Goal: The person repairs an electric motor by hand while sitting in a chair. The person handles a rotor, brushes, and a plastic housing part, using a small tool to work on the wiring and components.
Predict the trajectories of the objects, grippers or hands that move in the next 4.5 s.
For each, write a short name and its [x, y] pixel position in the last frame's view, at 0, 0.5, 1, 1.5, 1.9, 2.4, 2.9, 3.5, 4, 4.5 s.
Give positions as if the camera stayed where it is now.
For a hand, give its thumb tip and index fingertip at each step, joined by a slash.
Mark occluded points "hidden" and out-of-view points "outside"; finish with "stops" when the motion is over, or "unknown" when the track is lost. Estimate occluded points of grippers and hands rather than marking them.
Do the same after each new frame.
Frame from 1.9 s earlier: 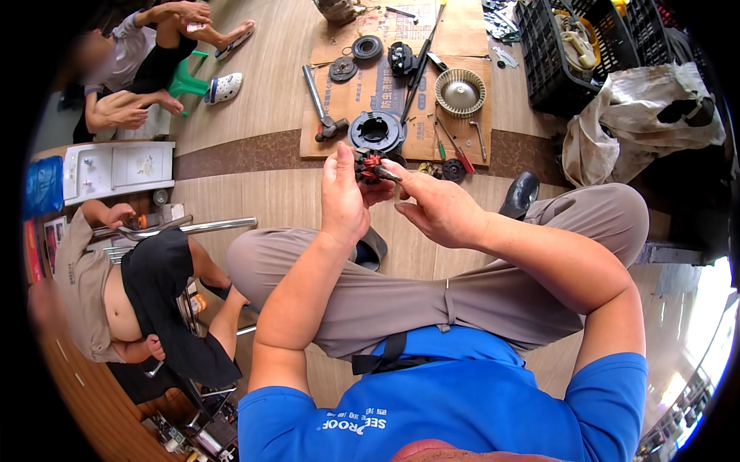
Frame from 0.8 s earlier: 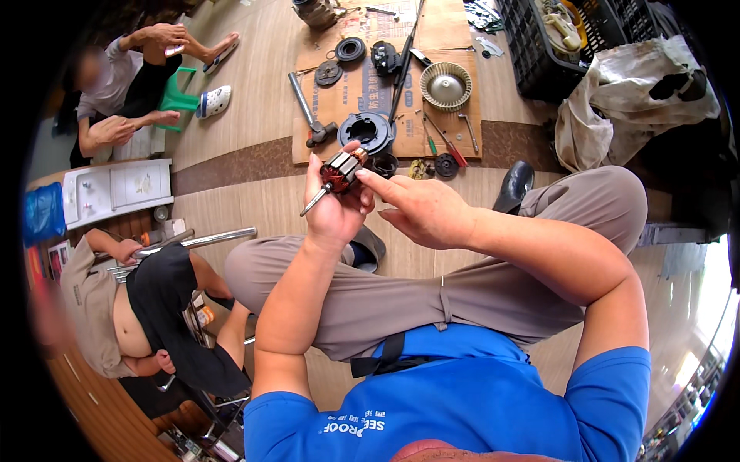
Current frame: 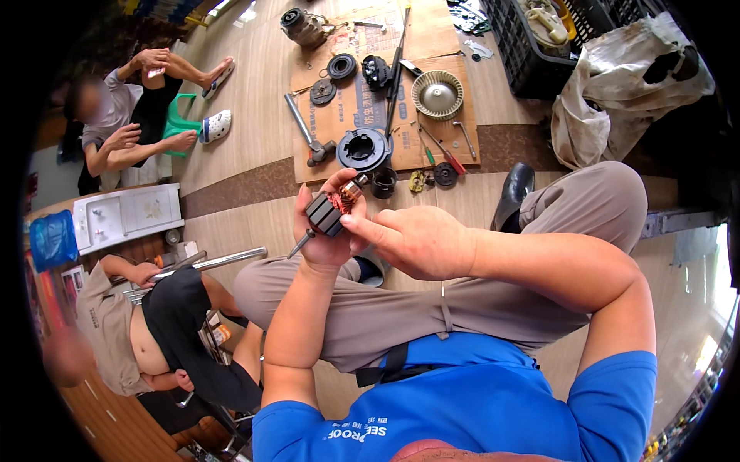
motor rotor with copper windings: [327, 213] [337, 217] [350, 215] [355, 211] [360, 209] [355, 211] [356, 213] [349, 206] [338, 203] [337, 203]
left hand: [295, 187]/[352, 169] [312, 205]/[340, 161] [334, 208]/[346, 160] [336, 203]/[353, 163] [344, 203]/[355, 160] [336, 199]/[361, 167] [339, 198]/[363, 172] [331, 194]/[351, 168] [317, 193]/[337, 164] [316, 193]/[334, 163]
right hand: [386, 253]/[349, 220] [386, 263]/[359, 215] [390, 253]/[367, 193] [392, 244]/[373, 190] [390, 239]/[374, 188] [389, 240]/[367, 191] [384, 238]/[367, 195] [385, 238]/[367, 185] [390, 243]/[375, 194] unknown

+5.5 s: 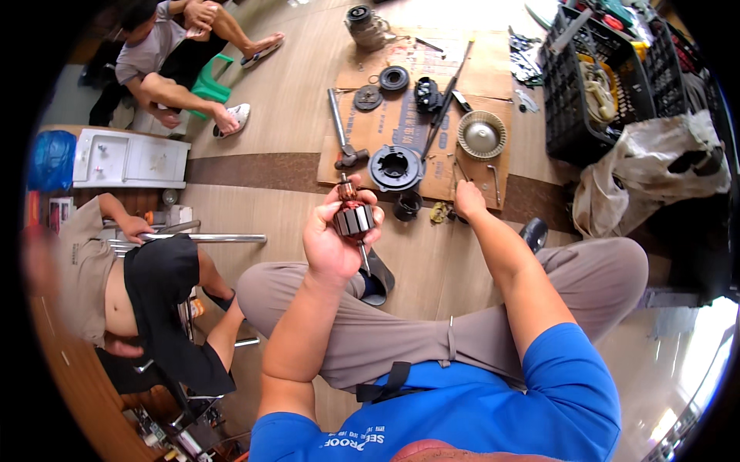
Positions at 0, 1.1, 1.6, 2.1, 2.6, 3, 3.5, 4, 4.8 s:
motor rotor with copper windings: [354, 217] [356, 252] [374, 256] [381, 248] [379, 251] [380, 255] stops
small green-handled screwdriver: [454, 181] [420, 207] [417, 260] [412, 254] [407, 251] [402, 250] stops
left hand: [335, 204]/[359, 175] [333, 237]/[358, 211] [388, 260]/[379, 212] [387, 250]/[388, 211] [383, 249]/[386, 212] [376, 248]/[388, 214] [378, 249]/[387, 212] [370, 250]/[386, 213] [367, 251]/[387, 218]
right hand: [463, 195]/[463, 191] [412, 236]/[418, 228] [426, 275]/[421, 260] [422, 269]/[410, 250] [418, 267]/[402, 241] [416, 270]/[398, 238] [414, 270]/[399, 247] stops

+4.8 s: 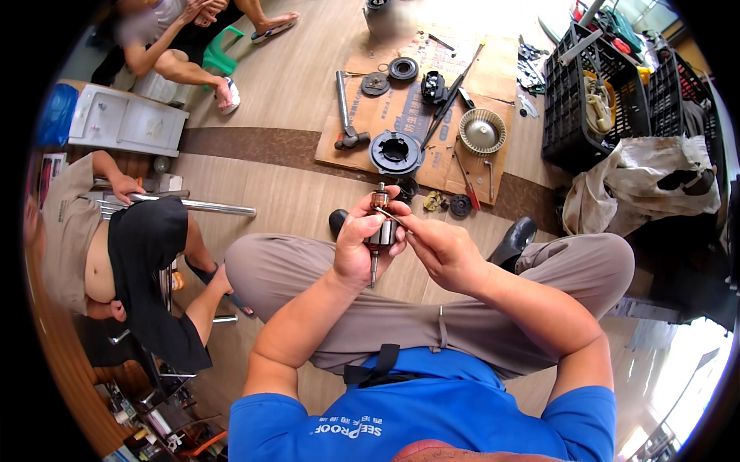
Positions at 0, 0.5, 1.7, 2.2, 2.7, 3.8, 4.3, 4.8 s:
small green-handled screwdriver: [400, 223] [411, 222] [405, 217] [400, 210] [419, 210] [410, 218] stops
left hand: [372, 218]/[392, 188] [396, 227]/[401, 188] [396, 221]/[402, 199] [388, 210]/[394, 190] [415, 219]/[405, 194] [407, 224]/[406, 188] [408, 226]/[404, 194] [409, 216]/[402, 188]
right hand: [410, 242]/[401, 214] [421, 238]/[411, 217] [421, 235]/[403, 210] [417, 227]/[398, 201] [428, 222]/[413, 201] [425, 231]/[408, 209] [422, 239]/[404, 216] [420, 235]/[410, 212]

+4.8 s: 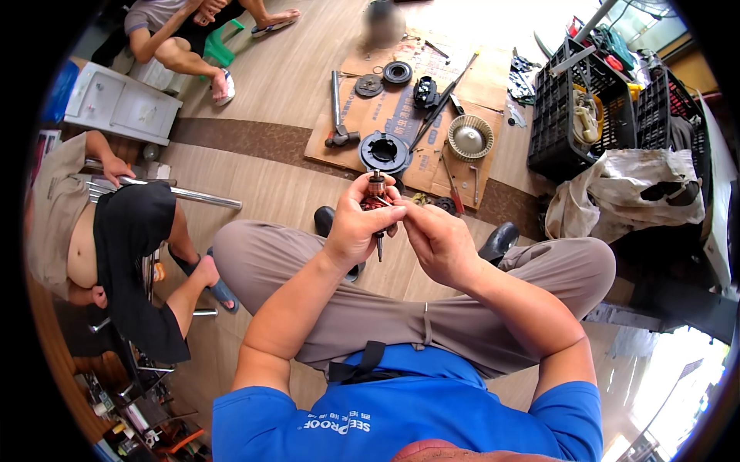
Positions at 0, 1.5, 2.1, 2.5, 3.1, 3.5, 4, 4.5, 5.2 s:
left hand: [397, 209]/[392, 181] [397, 199]/[389, 177] [395, 200]/[387, 180] [397, 199]/[388, 180] [396, 198]/[391, 181] [394, 196]/[394, 183] [401, 206]/[397, 184] [390, 218]/[396, 193] [406, 206]/[407, 187]
right hand: [407, 227]/[399, 204] [413, 215]/[397, 199] [409, 215]/[394, 200] [408, 215]/[393, 198] [409, 219]/[396, 199] [411, 217]/[398, 194] [410, 217]/[397, 195] [406, 223]/[398, 201] [414, 210]/[405, 190]

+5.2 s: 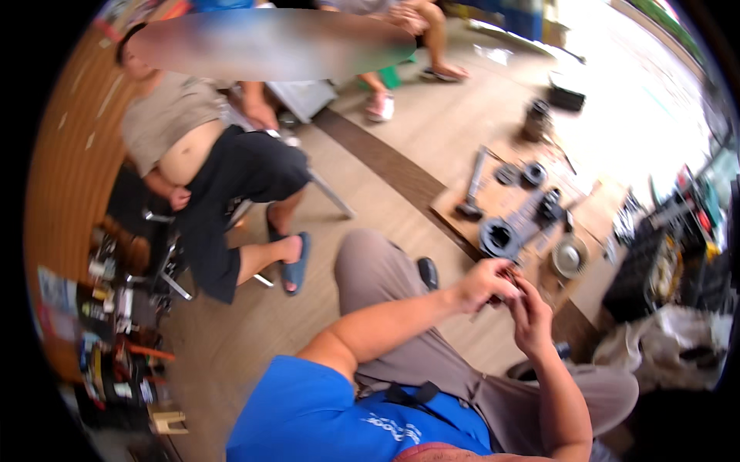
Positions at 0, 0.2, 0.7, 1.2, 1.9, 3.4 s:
motor rotor with copper windings: [499, 291] [501, 291] [500, 293] [496, 294] [493, 290] [500, 270]

